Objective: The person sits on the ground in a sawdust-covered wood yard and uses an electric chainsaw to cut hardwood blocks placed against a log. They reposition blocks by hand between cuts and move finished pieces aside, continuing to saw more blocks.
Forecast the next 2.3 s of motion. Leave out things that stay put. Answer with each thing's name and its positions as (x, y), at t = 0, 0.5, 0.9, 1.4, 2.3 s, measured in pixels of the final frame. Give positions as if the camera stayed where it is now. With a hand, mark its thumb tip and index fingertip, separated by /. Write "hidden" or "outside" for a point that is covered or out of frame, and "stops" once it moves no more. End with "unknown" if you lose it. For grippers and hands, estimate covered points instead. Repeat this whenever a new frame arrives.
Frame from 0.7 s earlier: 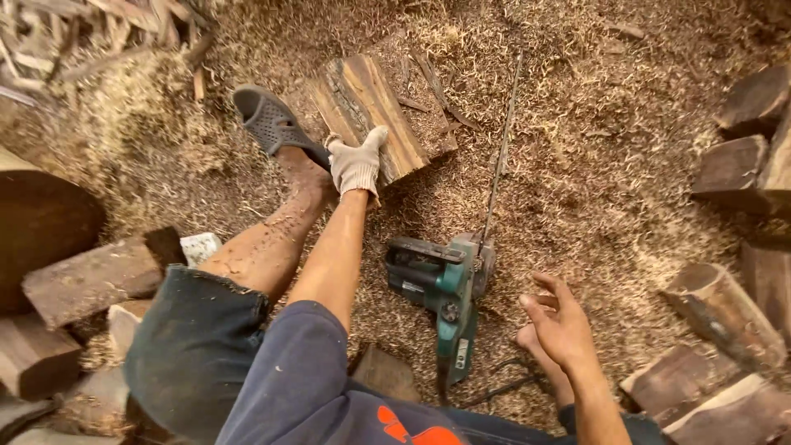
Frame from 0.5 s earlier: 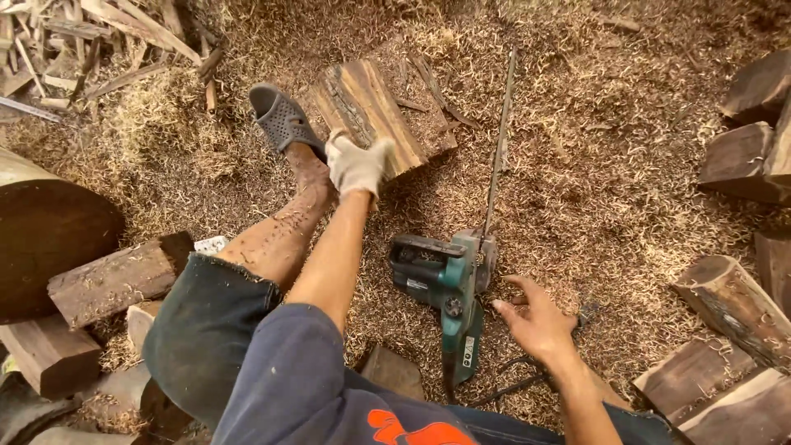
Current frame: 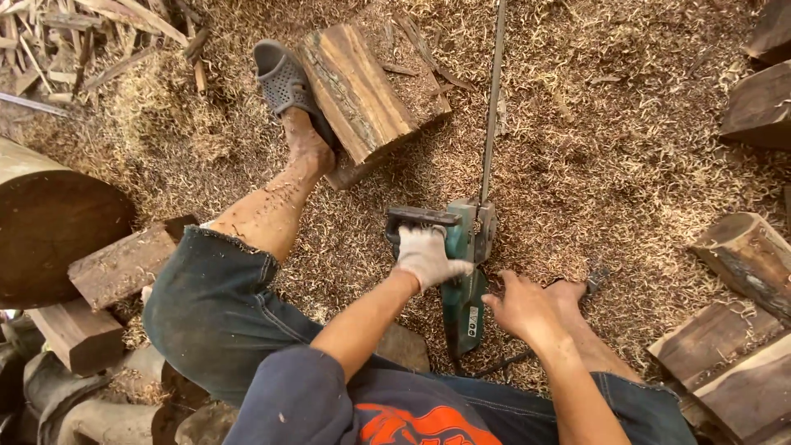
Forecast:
teal electric chainsaw: (462, 251) (462, 246) (428, 217) (420, 211) (412, 206)
left hand: (474, 264)/(438, 247) (466, 240)/(437, 249) (428, 198)/(406, 216) (422, 186)/(394, 213) (412, 179)/(383, 198)
right hand: (483, 298)/(506, 273) (462, 342)/(492, 334) (451, 285)/(471, 267) (450, 282)/(457, 265) (440, 283)/(455, 267)

